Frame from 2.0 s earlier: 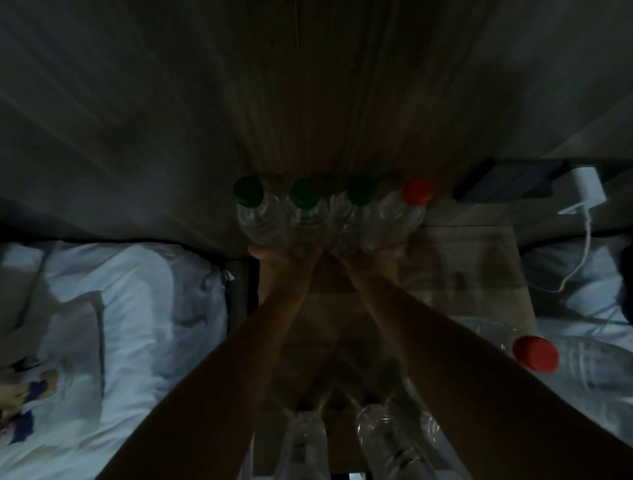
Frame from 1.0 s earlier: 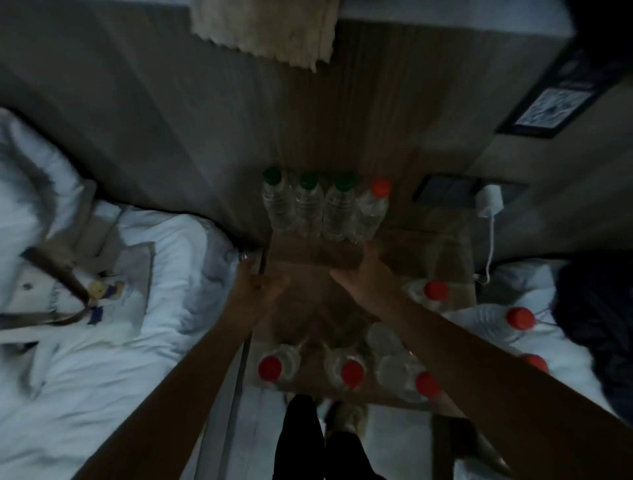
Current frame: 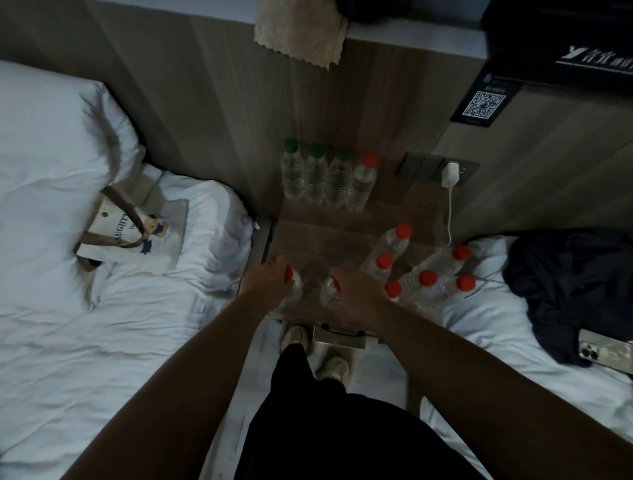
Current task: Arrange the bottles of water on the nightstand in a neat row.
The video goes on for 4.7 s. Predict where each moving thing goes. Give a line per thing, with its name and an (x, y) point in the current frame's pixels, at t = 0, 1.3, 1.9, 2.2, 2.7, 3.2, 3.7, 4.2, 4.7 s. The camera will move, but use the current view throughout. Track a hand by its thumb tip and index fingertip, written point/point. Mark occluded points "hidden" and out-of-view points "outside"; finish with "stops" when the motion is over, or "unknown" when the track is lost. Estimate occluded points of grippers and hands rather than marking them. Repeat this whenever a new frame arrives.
clear water bottle with red cap: (291, 284) (290, 199) (289, 188) stops
clear water bottle with red cap: (332, 291) (321, 212) (314, 197) (312, 198) (312, 197) (312, 191) stops
left hand: (294, 278)/(286, 265) (291, 183)/(290, 176) (291, 170)/(289, 168) (294, 172)/(291, 172) (293, 177)/(290, 171) (291, 216)/(281, 198) (377, 254)/(367, 236) (408, 256)/(417, 225) (417, 236)/(407, 226)
right hand: (339, 298)/(331, 273) (319, 192)/(324, 196) (309, 175)/(314, 179) (308, 175)/(311, 175) (309, 176)/(314, 174) (338, 202)/(344, 197) (445, 249)/(444, 239) (459, 259)/(457, 254) (448, 251)/(451, 248)

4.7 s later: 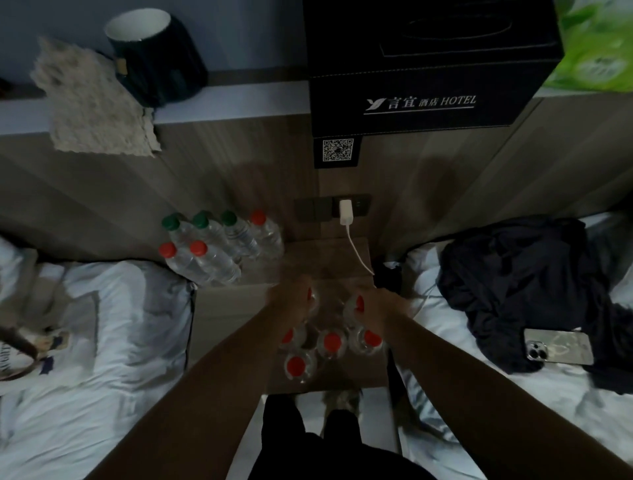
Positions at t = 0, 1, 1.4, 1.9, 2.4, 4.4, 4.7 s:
clear water bottle with red cap: (310, 301) (233, 283) (226, 269) (233, 253) (237, 252) (239, 259) (239, 259)
clear water bottle with red cap: (354, 310) (288, 295) (260, 282) (253, 257) (256, 255) (266, 258) (266, 258)
left hand: (315, 295)/(307, 282) (227, 275)/(226, 271) (220, 262)/(220, 258) (232, 250)/(231, 252) (235, 244)/(237, 243) unknown
right hand: (350, 304)/(356, 296) (286, 287)/(295, 281) (253, 272)/(267, 268) (250, 249)/(262, 253) (251, 248)/(264, 248) unknown

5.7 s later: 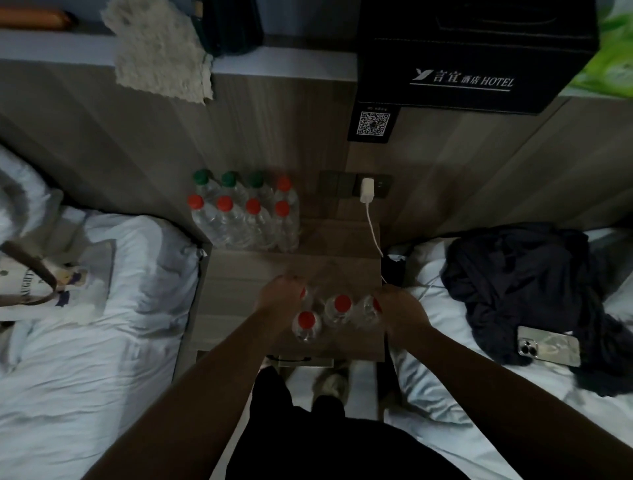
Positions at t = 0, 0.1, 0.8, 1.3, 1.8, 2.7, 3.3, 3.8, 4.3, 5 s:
clear water bottle with red cap: (303, 298) (299, 296) (216, 269) (205, 251) (211, 245) (207, 244) stops
clear water bottle with red cap: (369, 311) (368, 308) (283, 260) (239, 253) (230, 245) stops
left hand: (299, 292)/(301, 286) (294, 293)/(295, 285) (207, 261)/(204, 257) (189, 235)/(191, 232) (198, 232)/(203, 223) (199, 236)/(199, 230) (196, 259)/(187, 254) (277, 299)/(273, 294) (318, 327)/(303, 304) (308, 320)/(303, 306)
right hand: (380, 302)/(377, 305) (378, 298)/(378, 302) (286, 253)/(287, 243) (236, 241)/(238, 232) (225, 232)/(227, 224) (215, 233)/(220, 232) (236, 257)/(243, 240) (331, 293)/(337, 284) (341, 312)/(340, 297) (330, 309)/(330, 298)

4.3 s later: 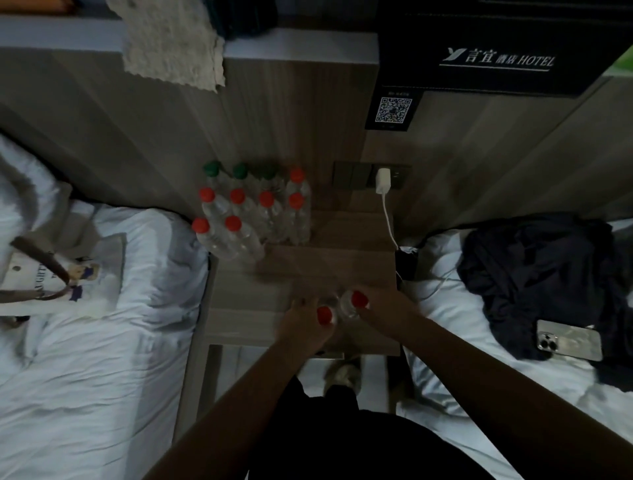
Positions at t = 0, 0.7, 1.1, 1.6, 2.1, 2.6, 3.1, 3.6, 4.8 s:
clear water bottle with red cap: (324, 318) (311, 315) (280, 273) (268, 246) (266, 246) (273, 251) (279, 241) stops
clear water bottle with red cap: (352, 304) (347, 298) (308, 272) (289, 241) (295, 245) (301, 246) stops
left hand: (335, 322)/(318, 298) (325, 315)/(320, 301) (289, 272)/(282, 260) (271, 242)/(268, 236) (265, 271)/(257, 264) (251, 254)/(224, 253) (253, 253)/(229, 247) (246, 260)/(219, 245) (240, 255)/(215, 249)
right hand: (359, 307)/(357, 292) (347, 304)/(346, 293) (299, 275)/(307, 269) (281, 241)/(287, 236) (280, 259)/(300, 243) (259, 264)/(298, 250) (260, 254)/(299, 244) (269, 268)/(306, 253) (266, 268)/(303, 252)

